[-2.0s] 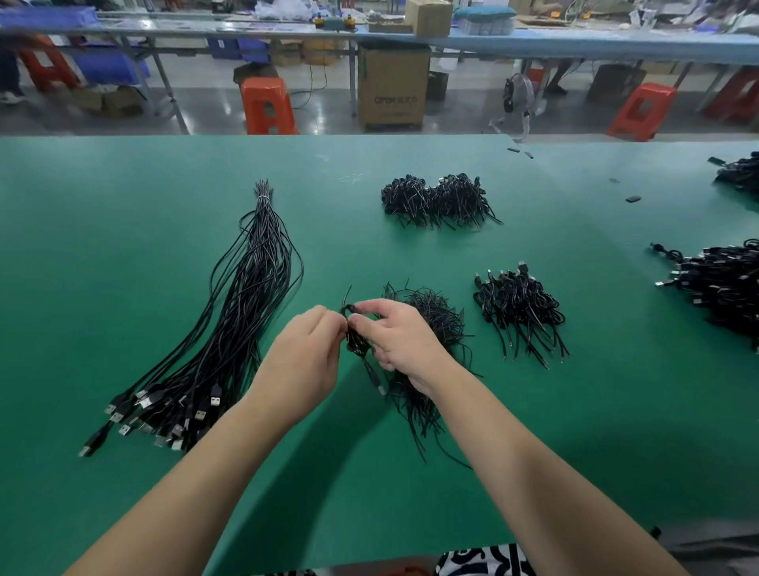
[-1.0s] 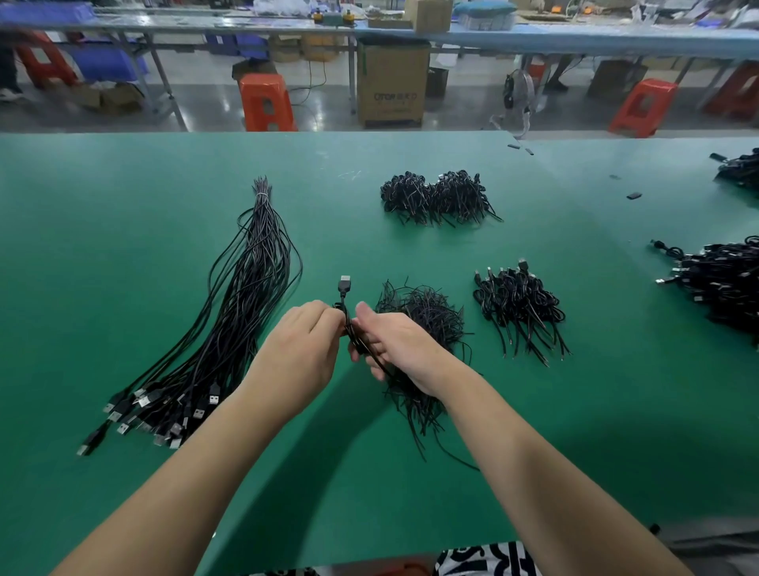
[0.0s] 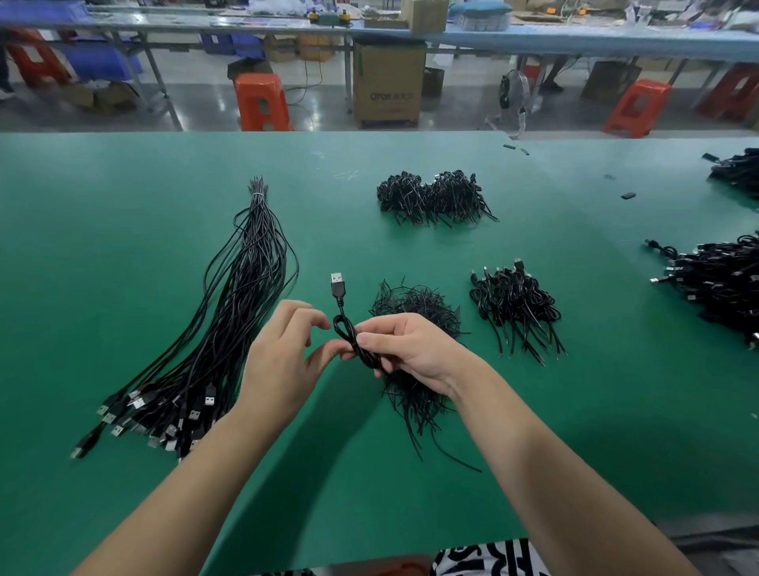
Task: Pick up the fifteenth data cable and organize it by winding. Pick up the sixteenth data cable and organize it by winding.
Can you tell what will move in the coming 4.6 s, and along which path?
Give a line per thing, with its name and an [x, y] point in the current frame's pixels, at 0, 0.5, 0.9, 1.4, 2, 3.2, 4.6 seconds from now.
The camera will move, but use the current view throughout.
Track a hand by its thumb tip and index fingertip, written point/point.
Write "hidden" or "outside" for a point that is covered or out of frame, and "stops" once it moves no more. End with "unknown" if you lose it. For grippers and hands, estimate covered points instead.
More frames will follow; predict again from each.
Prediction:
black USB data cable: [355, 341] [426, 300] [497, 283] [518, 291] hidden hidden hidden
black USB data cable: hidden hidden hidden hidden hidden [258, 299] [349, 342]
left hand: [346, 338]/[320, 326] [315, 361]/[307, 339] [312, 365]/[309, 346] [311, 366]/[310, 346] [308, 356]/[309, 344] [241, 327]/[233, 334] [335, 358]/[335, 364]
right hand: [355, 339]/[344, 339] [427, 302]/[430, 303] [501, 278]/[501, 285] [502, 293]/[502, 296] [337, 321]/[333, 326] [323, 371]/[317, 367] [375, 266]/[356, 308]

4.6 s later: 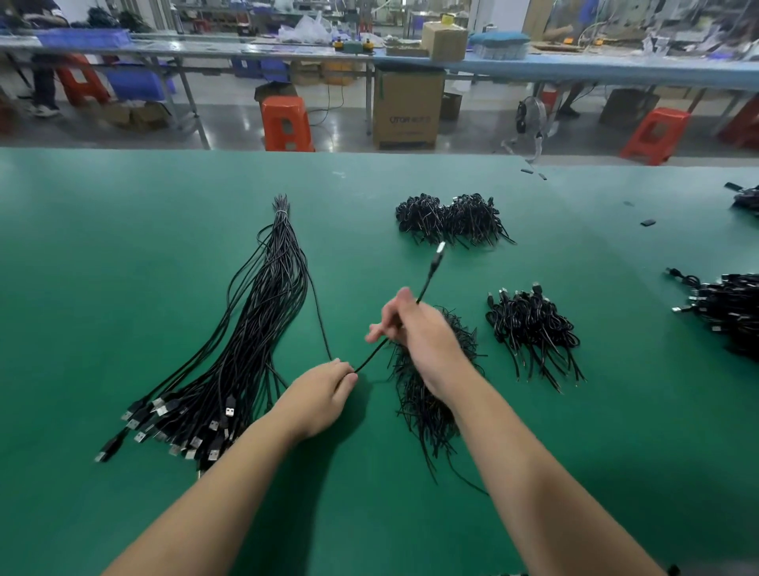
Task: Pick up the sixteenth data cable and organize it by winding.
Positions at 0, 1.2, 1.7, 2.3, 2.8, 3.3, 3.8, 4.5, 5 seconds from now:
black USB data cable: [368, 360] [378, 450] [362, 444] [361, 407] [337, 344] [361, 380] [313, 324] [341, 332] [311, 334]
left hand: [353, 375]/[352, 382] [359, 303]/[389, 322] [329, 283]/[367, 301] [344, 343]/[350, 374] [303, 265]/[332, 279] [344, 360]/[339, 392] [279, 273]/[314, 274] [331, 323]/[343, 338] [311, 300]/[336, 315]
right hand: [398, 288]/[378, 327] [339, 325]/[342, 358] [339, 331]/[351, 358] [361, 332]/[373, 351] [352, 344]/[363, 366] [357, 339]/[362, 358] [333, 345]/[337, 369] [351, 328]/[352, 351] [338, 365]/[341, 392]

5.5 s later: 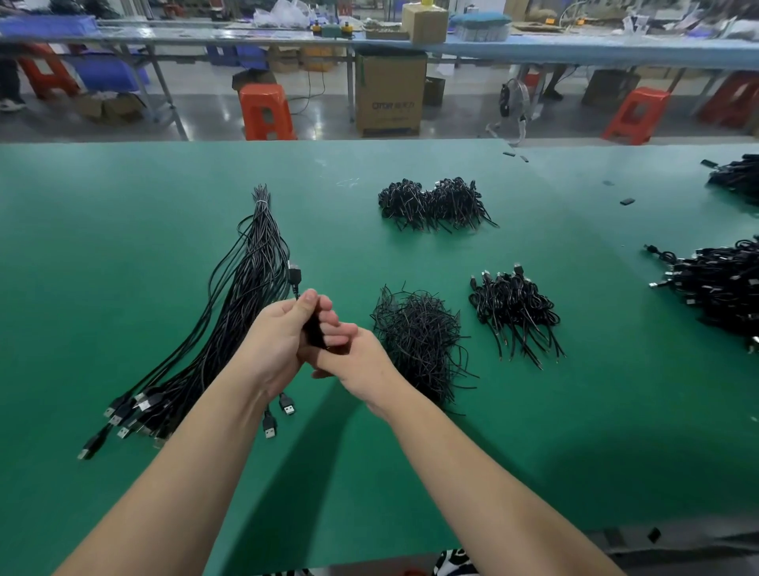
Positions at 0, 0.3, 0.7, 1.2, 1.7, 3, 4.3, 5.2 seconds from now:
black USB data cable: [313, 329] [327, 339] [336, 344] [322, 326] [316, 320] [404, 296] [398, 302] [347, 308]
black twist tie: hidden hidden hidden hidden hidden [388, 388] [339, 318] [353, 320]
left hand: [316, 290]/[330, 309] [334, 307]/[346, 331] [341, 325]/[352, 354] [339, 323]/[331, 328] [336, 319]/[329, 334] [385, 381]/[387, 389] [327, 326]/[328, 334] [347, 314]/[351, 323]
right hand: [298, 352]/[302, 336] [323, 366]/[332, 346] [332, 368]/[345, 358] [337, 342]/[339, 339] [330, 335]/[321, 352] [404, 297]/[411, 325] [392, 296]/[387, 314] [354, 316]/[351, 322]

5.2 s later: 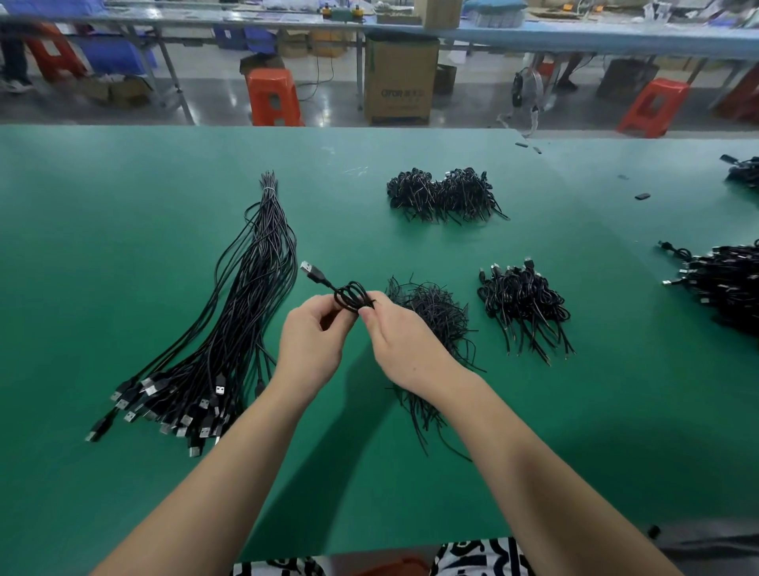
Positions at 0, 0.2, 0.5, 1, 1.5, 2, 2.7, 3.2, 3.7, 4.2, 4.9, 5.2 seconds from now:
black USB data cable: [356, 298] [367, 292] [380, 327] [359, 324] [353, 336] [361, 334] [374, 331] [370, 336] [365, 320] [367, 325] [368, 328] [357, 324]
black twist tie: [361, 311] [365, 311] hidden hidden hidden hidden hidden hidden [358, 323] [352, 320] [346, 316] [343, 314]
left hand: [355, 304]/[360, 314] [358, 313]/[358, 320] [348, 314]/[368, 318] [352, 312]/[357, 322] [357, 307]/[354, 335] [348, 326]/[349, 327] [359, 322]/[353, 320] [354, 337]/[348, 330] [351, 321]/[346, 327] [343, 323]/[345, 327] [348, 318]/[350, 325] [338, 314]/[339, 322]
right hand: [363, 307]/[359, 312] [373, 297]/[375, 320] [374, 319]/[380, 339] [351, 328]/[372, 350] [350, 337]/[373, 352] [356, 346]/[368, 351] [363, 322]/[353, 332] [362, 318]/[352, 337] [366, 321]/[363, 330] [375, 317]/[357, 304] [361, 305]/[367, 299] [359, 323]/[345, 310]

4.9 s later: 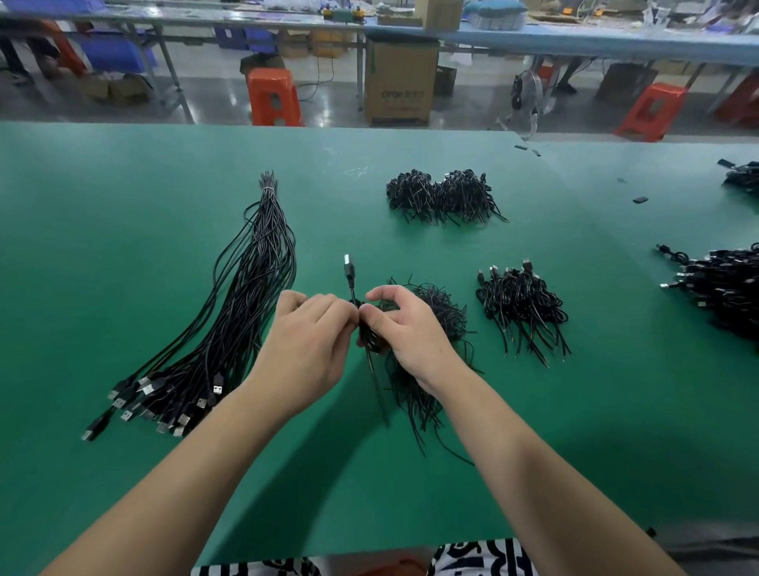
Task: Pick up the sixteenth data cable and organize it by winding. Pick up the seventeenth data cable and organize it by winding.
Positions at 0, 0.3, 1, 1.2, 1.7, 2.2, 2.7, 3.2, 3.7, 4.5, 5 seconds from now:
black USB data cable: [366, 329] [356, 324] [359, 319] [352, 312] [359, 327] [364, 324] [395, 314] [525, 285] [524, 302] hidden hidden
black twist tie: [344, 316] [342, 315] [344, 311] [345, 311] [354, 312] [364, 314] hidden hidden hidden hidden hidden
left hand: [346, 318]/[348, 325] [336, 314]/[338, 322] [336, 318]/[343, 323] [337, 308]/[337, 318] [336, 321]/[346, 325] [352, 313]/[353, 310] [345, 315]/[335, 301] [335, 349]/[324, 329] [334, 349]/[323, 330] [308, 342]/[319, 332] [238, 329]/[221, 322]
right hand: [360, 306]/[365, 300] [358, 324]/[343, 310] [361, 305]/[357, 295] [364, 327]/[351, 287] [360, 305]/[349, 331] [366, 313]/[350, 323] [390, 311]/[389, 319] [507, 272]/[534, 280] [487, 284]/[523, 292] [334, 349]/[333, 357] [320, 368]/[324, 372]

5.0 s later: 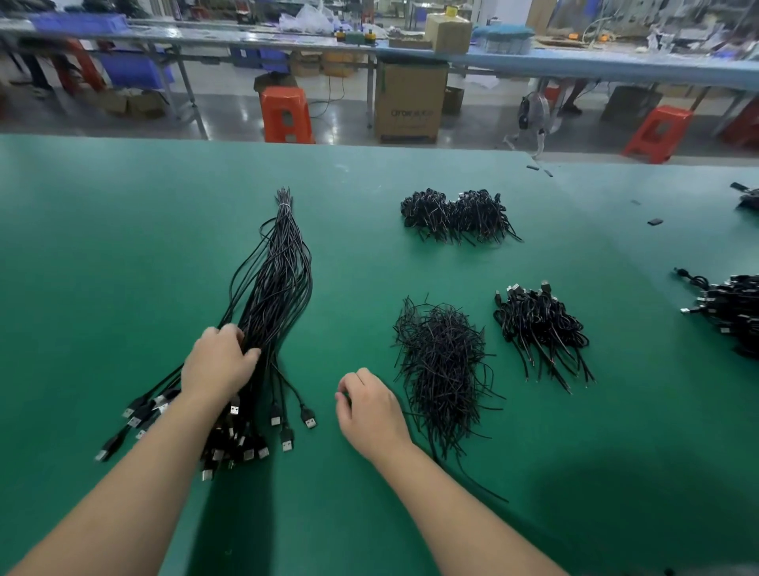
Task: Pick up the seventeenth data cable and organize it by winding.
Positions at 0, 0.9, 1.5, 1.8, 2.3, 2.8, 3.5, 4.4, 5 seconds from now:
black USB data cable: hidden hidden [288, 337] [298, 326] [326, 346] [341, 365] [318, 369] [365, 424] [354, 397]
left hand: [255, 347]/[238, 340] [247, 350]/[239, 362] [294, 363]/[284, 377] [302, 352]/[292, 366] [325, 393]/[333, 400] [330, 338]/[334, 334] [306, 298]/[328, 314] [324, 309]/[360, 316] [338, 360]/[341, 396]
right hand: [339, 390]/[341, 394] [340, 391]/[343, 394] [340, 392]/[344, 396] [340, 393]/[344, 397] [339, 396]/[336, 356] [345, 379]/[349, 406] [316, 401]/[314, 436] [329, 332]/[326, 365] [352, 325]/[360, 354]

